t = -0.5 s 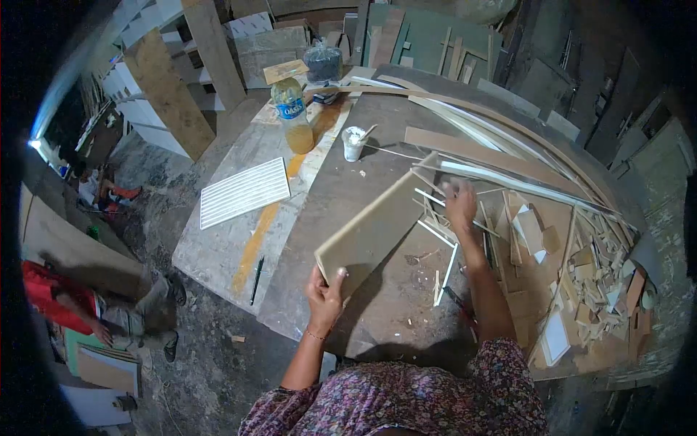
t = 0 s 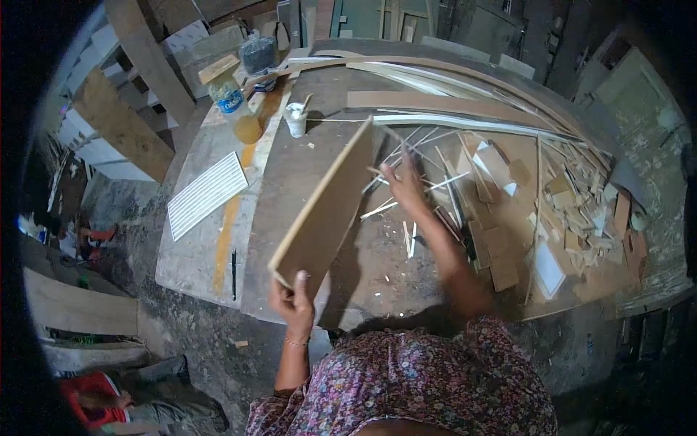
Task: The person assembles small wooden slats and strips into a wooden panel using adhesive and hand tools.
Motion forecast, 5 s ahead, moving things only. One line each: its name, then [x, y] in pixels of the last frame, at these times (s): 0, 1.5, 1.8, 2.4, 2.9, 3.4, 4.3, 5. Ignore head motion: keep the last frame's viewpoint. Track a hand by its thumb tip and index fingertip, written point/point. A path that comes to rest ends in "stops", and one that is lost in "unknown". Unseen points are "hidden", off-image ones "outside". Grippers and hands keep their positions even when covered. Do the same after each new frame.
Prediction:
light plywood panel: [327, 207] [351, 216] [354, 207] stops
left hand: [299, 273]/[287, 261] [273, 200]/[275, 190] [307, 195]/[299, 179] [429, 202]/[424, 187] [446, 181]/[439, 166] [424, 160]/[416, 145] [422, 154]/[407, 139] [427, 118]/[427, 112]
right hand: [383, 165]/[404, 147] [417, 186]/[419, 200] [457, 216]/[460, 222] [514, 210]/[512, 208] [522, 171]/[521, 167] [507, 127]/[505, 127] [466, 113]/[467, 110] [473, 105]/[472, 102]

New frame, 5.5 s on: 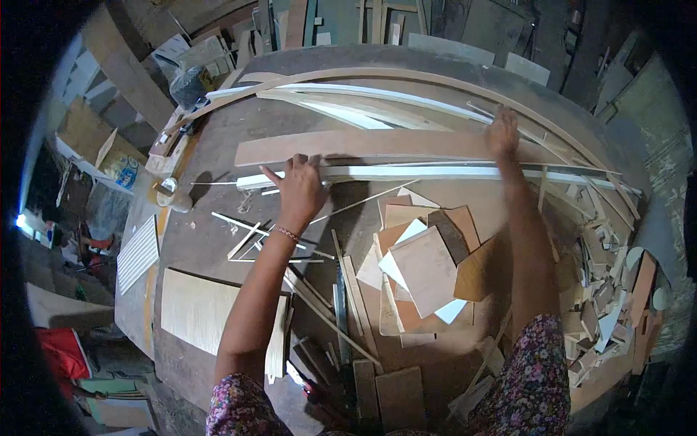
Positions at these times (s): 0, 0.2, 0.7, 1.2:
thin pale wooden slat: [523, 131] [518, 131] [524, 149] [516, 167]
left hand: [315, 180]/[317, 159] [360, 165]/[361, 139] [440, 137]/[440, 110] [403, 154]/[405, 151]
right hand: [492, 123]/[500, 103] [492, 125]/[498, 107] [465, 139]/[456, 130] [479, 164]/[485, 133]

